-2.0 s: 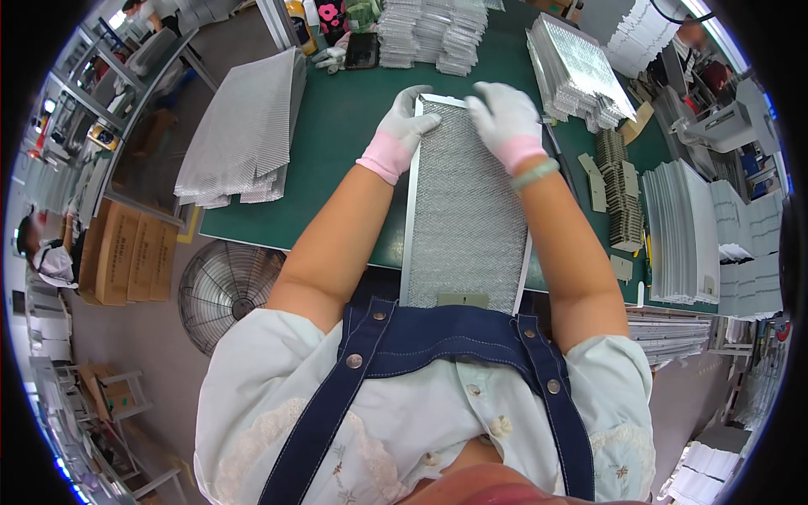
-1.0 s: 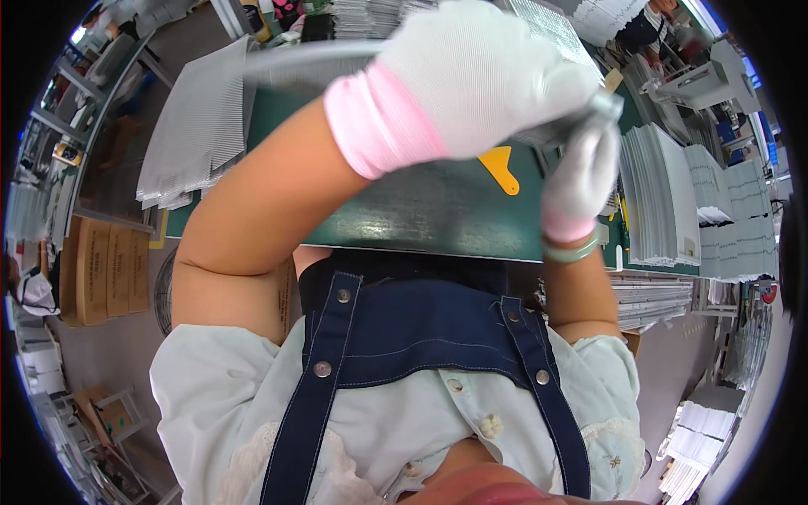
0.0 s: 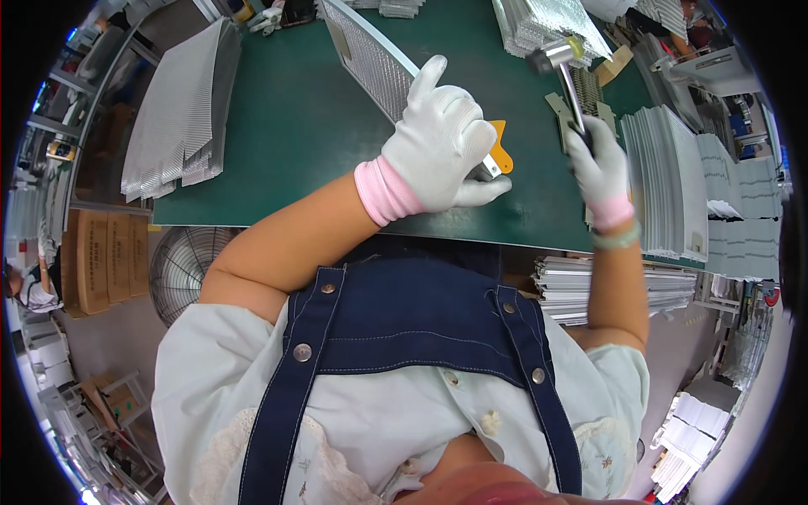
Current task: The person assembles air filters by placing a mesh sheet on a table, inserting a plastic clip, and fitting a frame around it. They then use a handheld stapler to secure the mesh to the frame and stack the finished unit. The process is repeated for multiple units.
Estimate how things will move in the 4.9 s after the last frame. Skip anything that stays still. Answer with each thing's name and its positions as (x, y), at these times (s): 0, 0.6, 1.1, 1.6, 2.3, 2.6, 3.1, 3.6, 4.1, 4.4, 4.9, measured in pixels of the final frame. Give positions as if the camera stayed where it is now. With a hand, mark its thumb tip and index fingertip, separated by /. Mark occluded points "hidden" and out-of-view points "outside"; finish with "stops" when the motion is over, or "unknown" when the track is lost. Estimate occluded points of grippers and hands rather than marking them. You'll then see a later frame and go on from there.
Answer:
framed metal mesh filter: (389, 83) (380, 84) (389, 79) (391, 60) (419, 77) (421, 75) (422, 74) (424, 71) (433, 77) (371, 167) (389, 158)
small mallet with black handle: (572, 98) (557, 172) (539, 131) (542, 177) stops
orange and gray power fastening gun: (713, 72) (713, 72) (713, 72) hidden hidden hidden (598, 58) (592, 57) (698, 137) (749, 232) (751, 244)
left hand: (491, 181)/(476, 146) (489, 182)/(472, 151) (482, 188)/(469, 151) (475, 180)/(475, 147) (523, 169)/(537, 135) (526, 169)/(538, 137) (530, 161)/(547, 122) (527, 163)/(541, 125) (526, 161)/(529, 126) (465, 228)/(467, 202) (357, 78)/(318, 51)
right hand: (567, 136)/(571, 126) (616, 188)/(597, 147) (545, 154)/(551, 134) unknown

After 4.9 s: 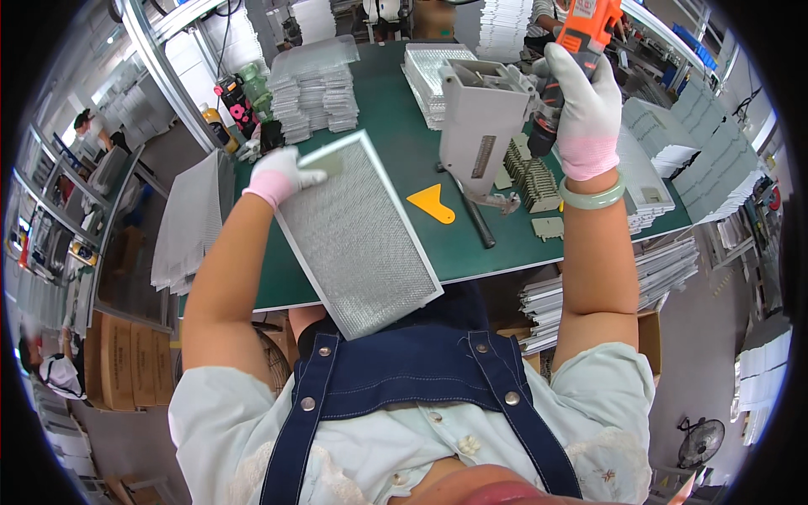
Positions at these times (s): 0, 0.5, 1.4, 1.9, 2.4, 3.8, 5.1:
framed metal mesh filter: (357, 237) (465, 294) (475, 284) (472, 259) (478, 261) (474, 262) (620, 145)
orange and gray power fastening gun: (511, 111) (499, 158) (471, 169) (472, 166) (473, 162) (442, 109) (479, 8)
left hand: (320, 181)/(292, 168) (423, 302)/(422, 290) (433, 290)/(432, 277) (452, 241)/(439, 226) (460, 244)/(445, 228) (433, 254)/(433, 236) (417, 257)/(422, 223)
right hand: (553, 49)/(555, 45) (551, 77)/(553, 70) (526, 76)/(521, 71) unknown

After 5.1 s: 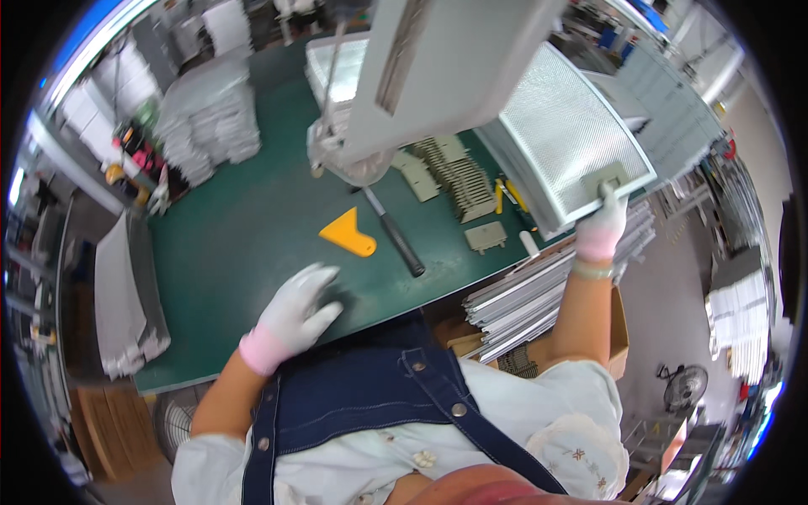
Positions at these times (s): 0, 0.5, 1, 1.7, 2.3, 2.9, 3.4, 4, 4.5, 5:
framed metal mesh filter: (568, 133) (214, 243) (223, 252) (231, 251) (270, 285) (272, 286) (357, 203) (583, 130) hidden hidden
small mallet with black handle: (390, 227) (390, 227) (319, 118) (288, 115) (341, 181) (356, 198) stops
left hand: (335, 314)/(334, 273) (290, 289)/(268, 277) (283, 335)/(273, 333) (297, 330)/(288, 322) (337, 358)/(339, 327) (247, 328)/(224, 312) (379, 292)/(385, 303) (339, 321)/(347, 310) (167, 327)/(165, 308) (139, 347)/(113, 329)
right hand: (598, 187)/(602, 175) (343, 297)/(333, 263) (319, 148)/(332, 135) (303, 134)/(315, 121) (351, 198)/(358, 187) (356, 288)/(369, 276) (431, 269)/(413, 257) (625, 165)/(621, 162) (509, 233)/(537, 211) (355, 313)/(345, 301)

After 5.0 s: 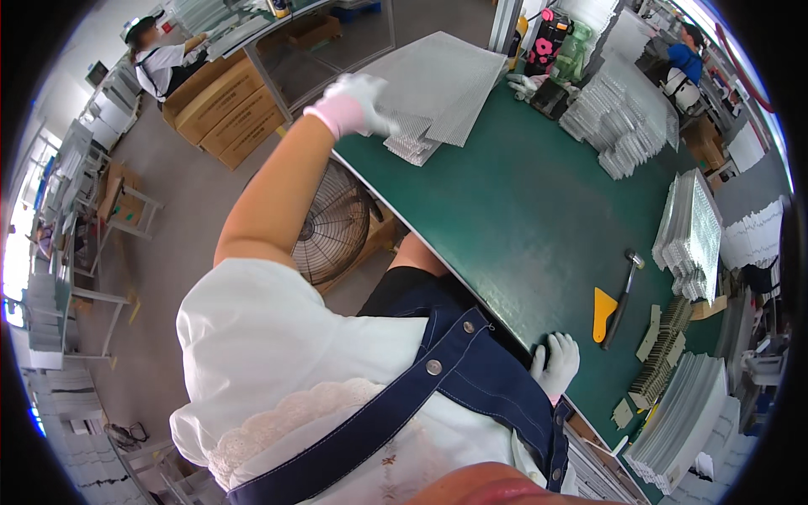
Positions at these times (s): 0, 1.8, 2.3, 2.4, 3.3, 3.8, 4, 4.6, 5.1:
small mallet with black handle: (622, 300) (622, 300) (622, 300) (622, 284) (634, 324) stops
fine notched mesh sheet: (429, 88) (556, 270) (548, 260) (535, 242) (557, 263) (557, 263) (557, 263) (557, 263) hidden
notched metal mesh sheet: hidden hidden hidden hidden hidden (673, 82) (677, 64) (575, 247) (558, 263)
left hand: (389, 130)/(380, 86) (503, 290)/(515, 268) (509, 278)/(531, 245) (504, 274)/(521, 237) (529, 282)/(546, 259) (529, 281)/(545, 264) (531, 281)/(547, 263) (556, 235)/(546, 190) (537, 254)/(529, 216)
right hand: (543, 349)/(553, 337) (544, 296)/(568, 269) (602, 304)/(618, 288) (609, 321)/(617, 305) (687, 185)/(688, 184) (698, 107)/(698, 105) (715, 116)/(715, 111) (596, 304)/(601, 310) (567, 318)/(577, 324)

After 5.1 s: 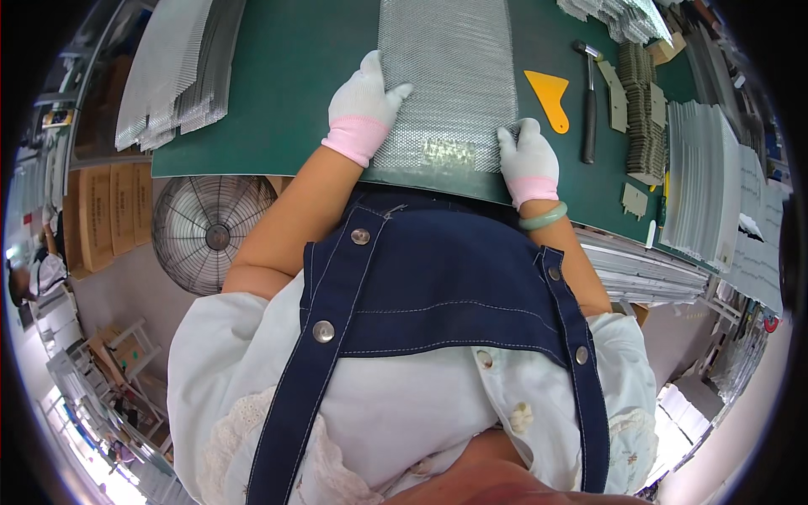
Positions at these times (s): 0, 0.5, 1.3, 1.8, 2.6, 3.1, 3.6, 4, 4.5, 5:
coarse shiny mesh sheet: hidden hidden hidden outside hidden (458, 23) (449, 75) stops
left hand: (411, 88)/(373, 56) (407, 89)/(375, 69) (413, 81)/(406, 54) (415, 79)/(408, 56) (442, 58)/(424, 1) (398, 59)/(401, 42) (418, 111)/(368, 79) (415, 114)/(373, 95) (415, 119)/(370, 101) (421, 149)/(407, 133)
right hand: (501, 130)/(520, 130) (499, 132)/(519, 133) (508, 112)/(512, 95) outside outside (599, 103)/(626, 67) (492, 111)/(531, 84) (487, 113)/(520, 88) (485, 122)/(520, 113) (481, 145)/(498, 142)

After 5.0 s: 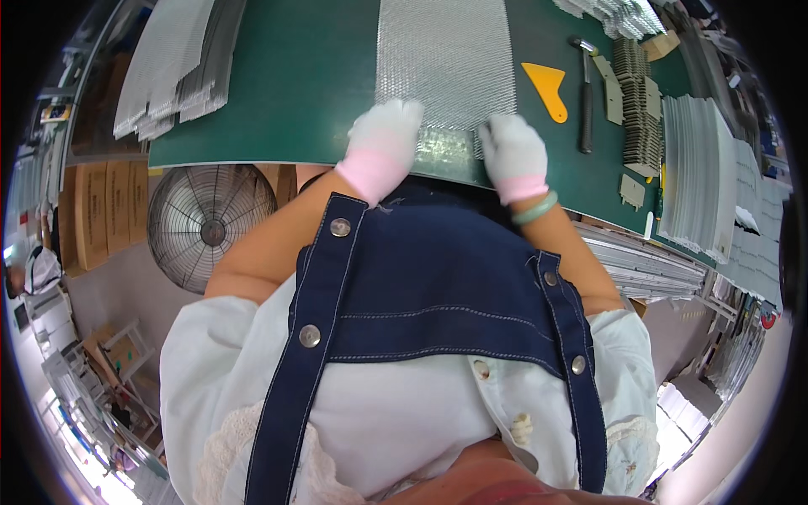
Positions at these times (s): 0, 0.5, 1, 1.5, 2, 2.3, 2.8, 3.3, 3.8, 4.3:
coarse shiny mesh sheet: (446, 69) (454, 72) (457, 87) (446, 90) (441, 103) (441, 106) (438, 104) (439, 103) (457, 109) (459, 94)
gray-green plastic clip: (614, 104) (594, 91) (576, 80) (500, 205) (439, 201) (438, 201) (433, 194) (431, 197) (444, 189) (449, 179)
left hand: (418, 138)/(403, 123) (414, 175)/(410, 157) (403, 186)/(388, 176) (399, 158)/(405, 163) (394, 168)/(398, 170) (393, 168)/(396, 171) (408, 181)/(414, 182) (406, 180)/(413, 184) (436, 138)/(439, 101) (444, 142)/(463, 106)
right hand: (478, 134)/(494, 130) (599, 87)/(600, 93) (577, 78)/(587, 82) (523, 198)/(504, 190) (449, 203)/(438, 194) (447, 204)/(438, 192) (444, 196)/(437, 188) (475, 184)/(464, 181) (446, 199)/(427, 203) (453, 176)/(435, 182)

